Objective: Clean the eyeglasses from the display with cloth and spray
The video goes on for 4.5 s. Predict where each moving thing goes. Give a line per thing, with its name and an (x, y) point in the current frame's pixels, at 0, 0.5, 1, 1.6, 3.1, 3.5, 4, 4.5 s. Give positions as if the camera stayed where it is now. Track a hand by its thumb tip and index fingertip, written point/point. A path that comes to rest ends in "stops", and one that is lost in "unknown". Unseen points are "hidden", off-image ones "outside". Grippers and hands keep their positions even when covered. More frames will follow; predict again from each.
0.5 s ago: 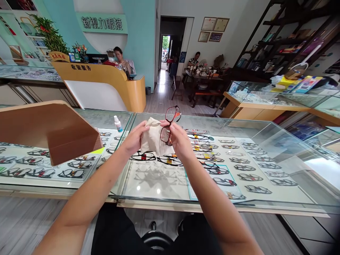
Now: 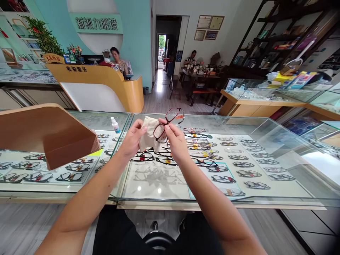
dark red-framed eyeglasses: (167, 123) (162, 127) (162, 126) (162, 125) (157, 126) stops
beige cleaning cloth: (150, 134) (154, 141) (155, 144) (154, 141) (155, 142) (155, 145) (153, 143) (152, 145)
left hand: (148, 126)/(142, 130) (153, 129)/(148, 129) (161, 137)/(158, 140) (158, 134)/(160, 130) (160, 137)/(157, 133) (156, 133)/(155, 140) (156, 133)/(157, 139) (153, 129)/(157, 139)
right hand: (164, 125)/(157, 126) (159, 129)/(159, 139) (159, 130)/(152, 135) (159, 130)/(152, 135) (157, 131)/(150, 139) (154, 134)/(147, 139) (149, 139)/(148, 131) (155, 137)/(148, 130)

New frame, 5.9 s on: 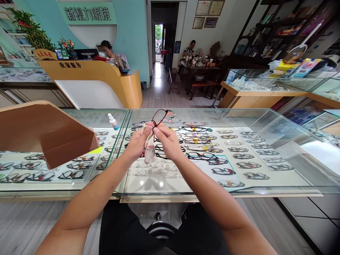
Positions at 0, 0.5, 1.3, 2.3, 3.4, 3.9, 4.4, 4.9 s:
dark red-framed eyeglasses: (156, 124) (159, 121) (163, 120) (148, 125) (145, 124) stops
beige cleaning cloth: (149, 146) (155, 139) (151, 140) (144, 130) (143, 130) (145, 131) (144, 130) (141, 132)
left hand: (151, 125)/(154, 133) (161, 137)/(160, 134) (146, 120)/(153, 130) (147, 124)/(149, 129) (143, 120)/(144, 132) (141, 119)/(143, 132) (152, 130)/(147, 131) (142, 121)/(145, 137)
right hand: (153, 128)/(151, 141) (158, 122)/(149, 125) (163, 120)/(153, 122) (149, 131)/(145, 142) (144, 137)/(141, 147) (144, 138)/(141, 148) (148, 134)/(143, 145) (147, 135)/(144, 147)

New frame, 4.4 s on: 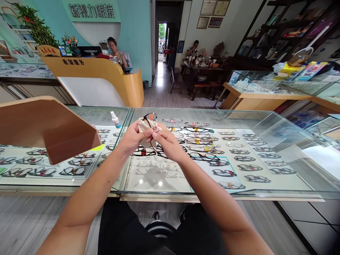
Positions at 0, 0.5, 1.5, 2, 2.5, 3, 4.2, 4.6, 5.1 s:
dark red-framed eyeglasses: (150, 124) (148, 125) (154, 124) (165, 120) (163, 118) (172, 117) (164, 127) (161, 133) (167, 130)
beige cleaning cloth: (147, 128) (144, 131) (144, 130) (140, 123) (155, 125) (146, 140) (141, 130) (148, 132) (150, 131)
left hand: (156, 129)/(150, 129) (145, 119)/(148, 136) (135, 110)/(145, 119) (125, 108)/(137, 108) (158, 133)/(167, 124) (143, 118)/(149, 121) (149, 129)/(147, 119) (162, 139)/(153, 120) (165, 134)/(156, 116)
right hand: (151, 133)/(146, 144) (150, 133)/(146, 146) (157, 127)/(150, 137) (166, 119)/(158, 129) (157, 128)/(156, 137) (171, 114)/(163, 122) (166, 126)/(165, 140) (163, 133)/(165, 147) (168, 126)/(168, 139)

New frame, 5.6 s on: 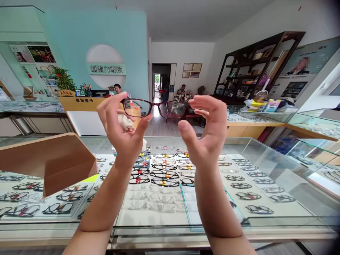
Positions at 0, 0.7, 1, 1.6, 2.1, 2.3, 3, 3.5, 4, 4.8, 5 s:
dark red-framed eyeglasses: (155, 108) (156, 112) (158, 111) (160, 111) (161, 112) (161, 112) (161, 112) (161, 112) (160, 112) (159, 112) (157, 111)
beige cleaning cloth: (126, 123) (133, 126) (135, 126) (135, 127) (136, 127) (136, 127) (136, 127) (136, 127) (135, 127) stops
left hand: (154, 122)/(127, 96) (154, 117)/(134, 101) (152, 117)/(135, 105) (153, 116)/(139, 107) (154, 117)/(141, 110) (155, 117)/(141, 110) (156, 118)/(142, 111) (156, 118)/(141, 111) (156, 118)/(140, 111) (156, 116)/(139, 109) (152, 115)/(138, 108)
right hand: (181, 122)/(189, 102) (170, 120)/(179, 110) (171, 119)/(180, 109) (172, 119)/(180, 111) (173, 118)/(181, 111) (173, 119)/(181, 111) (174, 119)/(181, 112) (174, 119)/(179, 113) (174, 119)/(178, 114) (172, 119)/(177, 113) (170, 118)/(176, 113)

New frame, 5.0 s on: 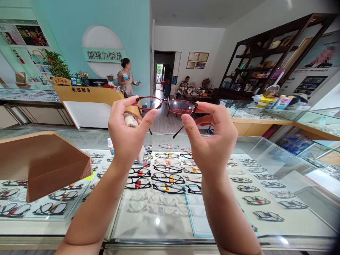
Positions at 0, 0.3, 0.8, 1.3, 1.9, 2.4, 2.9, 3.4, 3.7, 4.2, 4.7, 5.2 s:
dark red-framed eyeglasses: (166, 105) (166, 104) (164, 105) (161, 106) (159, 106) (159, 107) (163, 110) (166, 110) (167, 111) (166, 111) (168, 112) (170, 112)
beige cleaning cloth: (132, 124) (133, 123) (137, 123) (137, 123) (132, 124) (132, 124) (134, 127) (139, 125) (140, 125) (140, 126) (140, 126) (143, 126)
left hand: (158, 110)/(139, 100) (158, 112)/(139, 97) (160, 112)/(140, 97) (158, 111)/(136, 95) (160, 116)/(127, 97) (160, 117)/(127, 97) (161, 119)/(130, 99) (163, 116)/(137, 98) (165, 120)/(137, 98) (164, 125)/(136, 100) (165, 124)/(137, 100) (168, 121)/(139, 96)
right hand: (184, 116)/(192, 108) (184, 116)/(193, 103) (185, 118)/(192, 100) (180, 119)/(188, 101) (177, 119)/(186, 101) (182, 116)/(187, 100) (196, 109)/(191, 104) (200, 108)/(196, 109) (202, 108)/(198, 109) (205, 112)/(199, 109) (205, 112)/(199, 109) (204, 110)/(201, 107)

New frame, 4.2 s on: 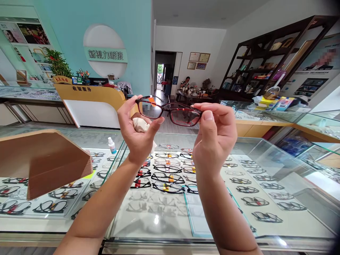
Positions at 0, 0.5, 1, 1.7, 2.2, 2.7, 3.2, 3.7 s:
dark red-framed eyeglasses: (167, 111) (169, 112) (171, 112) (172, 120) (171, 131) (174, 119) (164, 110) (166, 113)
beige cleaning cloth: (141, 125) (141, 126) (144, 126) (145, 127) (144, 129) (142, 127) (149, 150) (147, 149)
left hand: (165, 125)/(138, 99) (166, 124)/(139, 100) (169, 121)/(141, 96) (173, 128)/(154, 101) (172, 139)/(162, 105) (167, 120)/(156, 107) (170, 116)/(164, 120) (165, 116)/(161, 121)
right hand: (206, 113)/(200, 110) (206, 113)/(200, 109) (205, 111)/(202, 107) (190, 115)/(189, 112) (173, 130)/(171, 135) (175, 119)/(173, 122) (167, 125)/(161, 120) (167, 124)/(169, 127)

